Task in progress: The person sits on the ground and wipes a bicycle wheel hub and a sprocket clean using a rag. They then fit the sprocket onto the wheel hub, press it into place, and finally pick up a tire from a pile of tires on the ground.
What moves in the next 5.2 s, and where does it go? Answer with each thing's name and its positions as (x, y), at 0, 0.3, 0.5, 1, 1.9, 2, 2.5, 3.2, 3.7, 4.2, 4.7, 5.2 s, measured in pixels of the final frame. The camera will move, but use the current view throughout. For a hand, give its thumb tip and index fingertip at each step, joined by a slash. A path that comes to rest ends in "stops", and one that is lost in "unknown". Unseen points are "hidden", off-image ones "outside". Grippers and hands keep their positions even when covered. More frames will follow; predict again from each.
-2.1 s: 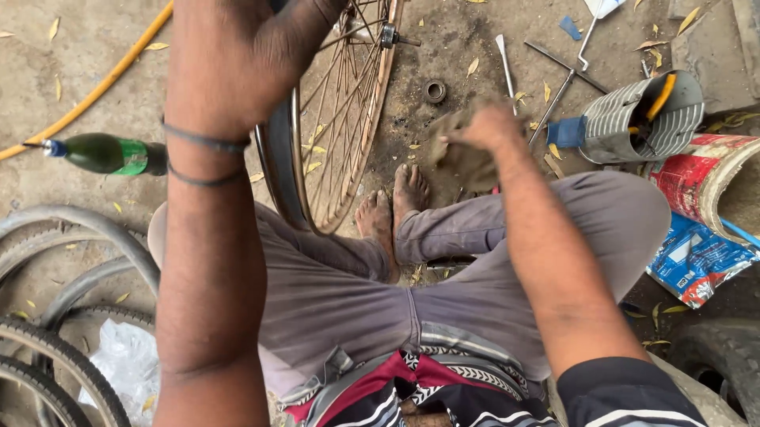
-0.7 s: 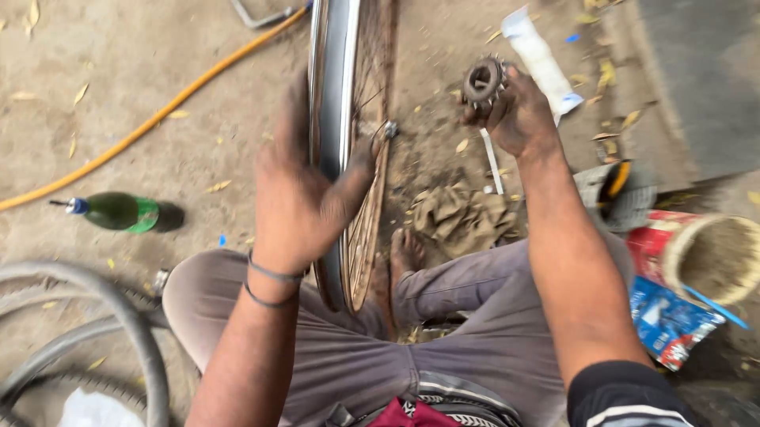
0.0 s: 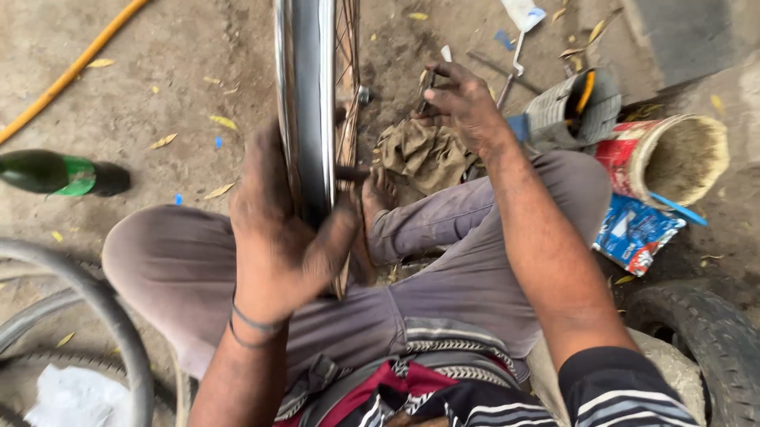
spoked bicycle wheel: (321, 101) (314, 77) (314, 71) (341, 64) (344, 69) (344, 70) (345, 67) (301, 78) (267, 75) (275, 63) (278, 48) (289, 78)
dark metal sprocket: (425, 93) (397, 83) (392, 88) hidden hidden hidden hidden (358, 97) (333, 95) (339, 88) (346, 78) (351, 82)
left hand: (343, 199)/(291, 113) (344, 184)/(271, 98) (347, 168)/(278, 94) (358, 207)/(311, 94) (360, 212)/(309, 106) (359, 212)/(307, 108) (362, 208)/(284, 108) (176, 145)/(103, 66) (326, 96)/(313, 100) (337, 100)/(325, 104) (344, 87)/(334, 95) (347, 92)/(338, 96)
right hand: (429, 95)/(427, 66) (394, 106)/(397, 57) (391, 116)/(393, 64) (390, 120)/(389, 82) (391, 109)/(390, 82) (389, 108)/(387, 86) (405, 102)/(386, 83) (374, 75)/(357, 76) (337, 83)/(328, 72) (344, 72)/(339, 61) (346, 59)/(342, 48) (354, 72)/(349, 73)

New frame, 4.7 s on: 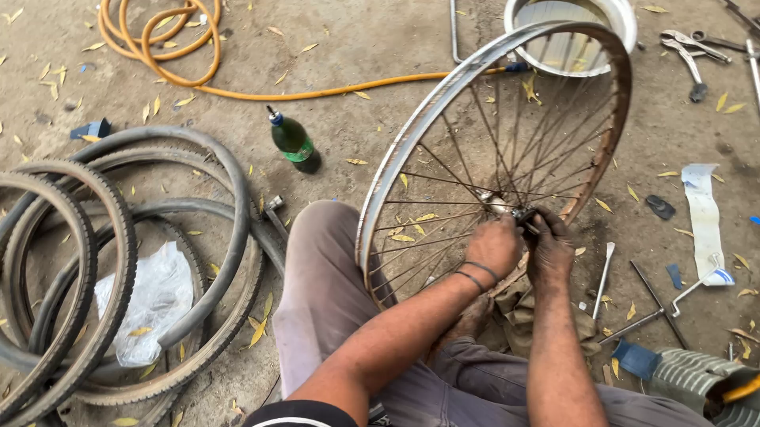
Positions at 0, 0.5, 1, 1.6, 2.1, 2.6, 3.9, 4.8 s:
spoked bicycle wheel: (493, 172) (482, 193) (478, 195) stops
right hand: (536, 211)/(539, 202) (536, 224)/(531, 221) (529, 230)/(528, 227) (533, 226)/(531, 223) (532, 224)/(537, 220) (533, 224)/(531, 225) (533, 226)/(529, 227) (533, 226)/(535, 220)

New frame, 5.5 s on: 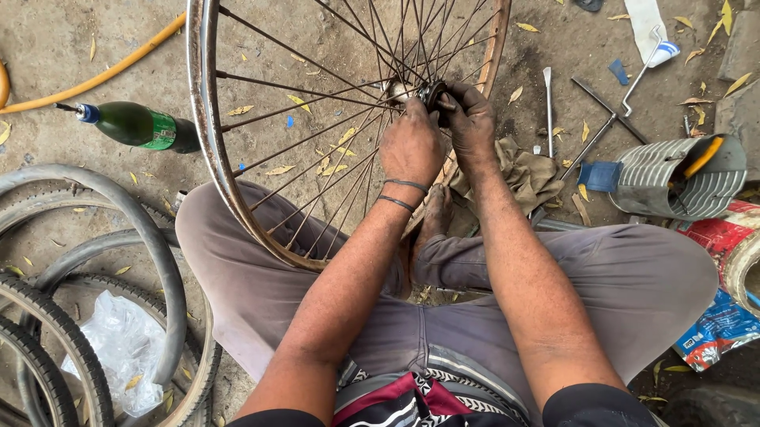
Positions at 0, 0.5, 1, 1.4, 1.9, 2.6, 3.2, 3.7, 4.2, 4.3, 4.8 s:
left hand: (432, 118)/(418, 117) (432, 109)/(416, 113) (435, 108)/(417, 99) (435, 109)/(417, 96) (263, 44)/(222, 21) (248, 101)/(211, 70) stops
right hand: (444, 94)/(443, 85) (445, 95)/(442, 91) (447, 99)/(446, 97) (447, 99)/(447, 98) (439, 117)/(452, 61) (427, 102)/(451, 76) (419, 117)/(457, 75) (422, 115)/(458, 84) (423, 107)/(448, 81) (417, 109)/(448, 72) (433, 95)/(455, 81)

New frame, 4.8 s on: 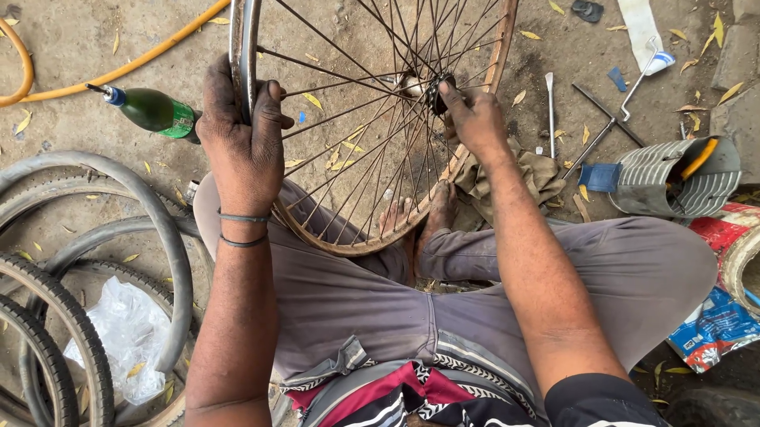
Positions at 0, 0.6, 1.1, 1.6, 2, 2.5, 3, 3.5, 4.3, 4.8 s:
left hand: (272, 87)/(236, 51) (272, 87)/(241, 51) (271, 86)/(235, 52) (273, 86)/(242, 53) (274, 86)/(245, 54) (273, 88)/(245, 56) (274, 90)/(246, 57) (273, 89)/(245, 56) (272, 89)/(246, 56) (276, 91)/(247, 62)
right hand: (440, 92)/(461, 81) (431, 100)/(459, 75) (429, 101)/(465, 68) (423, 109)/(456, 59) (422, 111)/(457, 60) (432, 99)/(463, 74) (426, 114)/(460, 62) (427, 100)/(458, 77) (419, 109)/(456, 69) (427, 105)/(459, 73)

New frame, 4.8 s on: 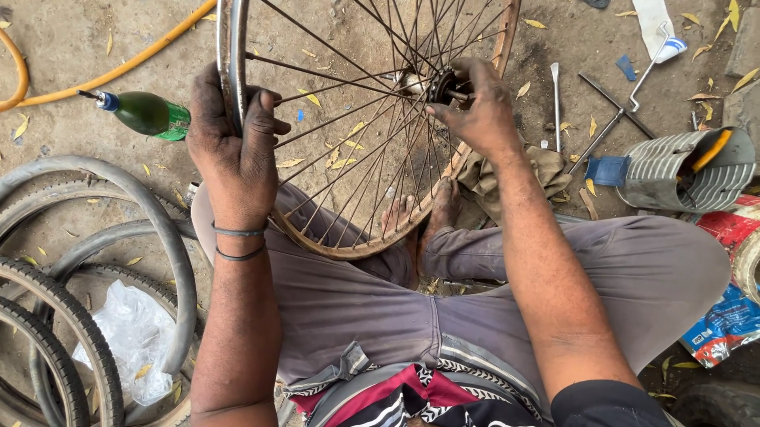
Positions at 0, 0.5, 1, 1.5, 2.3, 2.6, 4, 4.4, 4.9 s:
right hand: (426, 101)/(460, 66) (456, 73)/(453, 99) (441, 82)/(456, 88) (443, 79)/(458, 90) (440, 81)/(463, 78) (446, 75)/(465, 86) (435, 88)/(460, 72) (449, 71)/(461, 94) (440, 75)/(459, 84)

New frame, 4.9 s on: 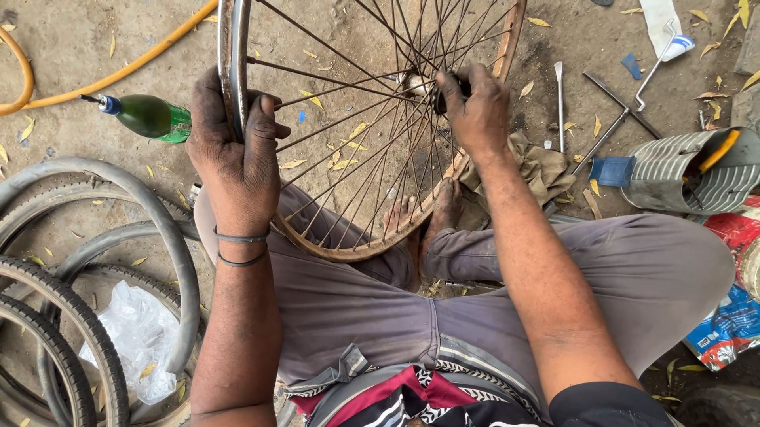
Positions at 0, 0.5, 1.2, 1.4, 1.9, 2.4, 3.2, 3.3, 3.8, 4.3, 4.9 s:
spoked bicycle wheel: (387, 83) (386, 84) (387, 86) (386, 87) (388, 86) (383, 86) (370, 75) (367, 73) (376, 75) (401, 76) (401, 76)
dark metal sprocket: (448, 93) (447, 95) (444, 100) (447, 95) (446, 99) (446, 97) (414, 95) (407, 98) (420, 95) (430, 92) (430, 92)
olive-brown rag: (540, 172) (540, 172) (540, 172) (540, 172) (540, 172) (540, 172) (540, 172) (540, 172) (515, 174) (458, 146) (382, 145)
left hand: (265, 100)/(238, 69) (264, 101)/(237, 72) (265, 104)/(239, 76) (265, 102)/(242, 78) (266, 103)/(241, 79) (265, 101)/(241, 79) (236, 106)/(215, 79) (228, 106)/(208, 83) (230, 109)/(204, 83) (348, 167)/(328, 129) (335, 158)/(338, 113)
right hand: (441, 76)/(460, 84) (433, 82)/(456, 78) (446, 75)/(462, 95) (439, 80)/(462, 71) (436, 83)/(459, 87) (433, 86)/(457, 78) (416, 84)/(438, 74) (407, 98)/(424, 78) (486, 168)/(511, 156) (452, 119)/(456, 120) (412, 159)/(408, 146)

